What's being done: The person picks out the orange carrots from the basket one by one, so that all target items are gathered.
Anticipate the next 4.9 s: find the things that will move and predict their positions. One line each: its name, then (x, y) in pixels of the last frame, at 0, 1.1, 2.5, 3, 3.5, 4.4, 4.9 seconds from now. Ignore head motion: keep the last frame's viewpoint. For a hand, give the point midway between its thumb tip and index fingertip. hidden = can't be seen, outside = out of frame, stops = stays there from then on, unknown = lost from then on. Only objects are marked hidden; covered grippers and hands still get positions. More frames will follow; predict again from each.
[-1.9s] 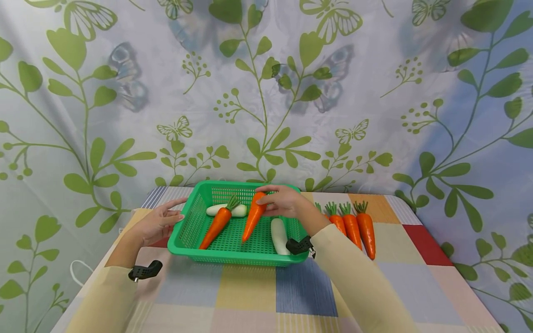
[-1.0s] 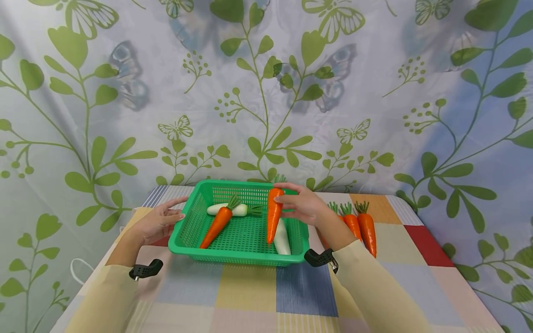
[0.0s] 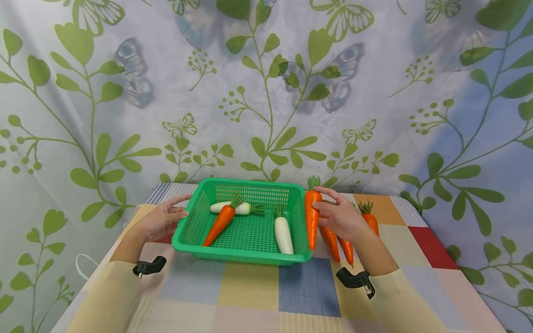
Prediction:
orange toy carrot: (312, 216) (359, 228) (388, 233) stops
right hand: (318, 195) (368, 209) (393, 217) (389, 217) (389, 219) (392, 217) (394, 211)

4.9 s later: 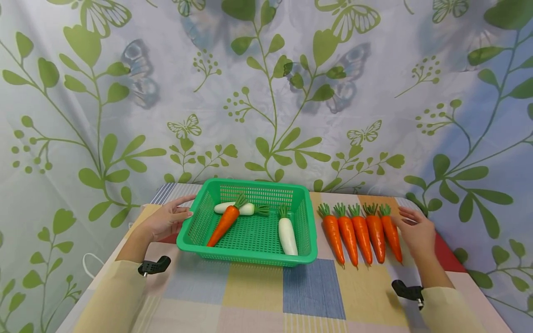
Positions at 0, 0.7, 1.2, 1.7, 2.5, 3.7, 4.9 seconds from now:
right hand: (400, 212) (368, 213) (344, 217) (319, 218) (288, 216) (259, 194) (236, 197)

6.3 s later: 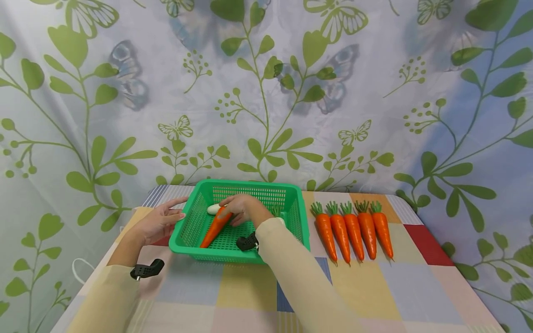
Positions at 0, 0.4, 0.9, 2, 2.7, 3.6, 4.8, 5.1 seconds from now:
orange toy carrot: (217, 226) (218, 227) (221, 227) (226, 223) (235, 216) (247, 213) (277, 219) (285, 221)
right hand: (221, 212) (221, 214) (224, 214) (225, 208) (235, 199) (247, 195) (278, 198) (287, 199)

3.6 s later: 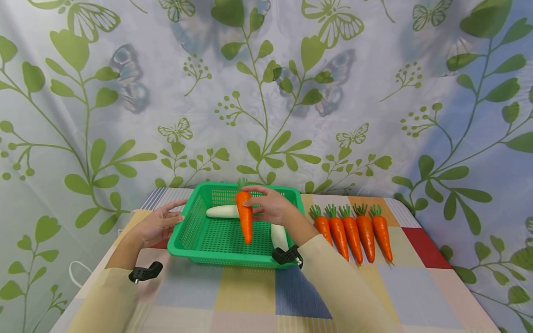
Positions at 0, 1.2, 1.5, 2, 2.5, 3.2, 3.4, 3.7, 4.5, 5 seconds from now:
orange toy carrot: (246, 215) (275, 221) (283, 223) (298, 228) (324, 233) (353, 238) (361, 239) (369, 239) (391, 236) (398, 237)
right hand: (246, 197) (277, 200) (286, 201) (303, 206) (332, 212) (364, 220) (372, 221) (380, 222) (399, 219) (402, 219)

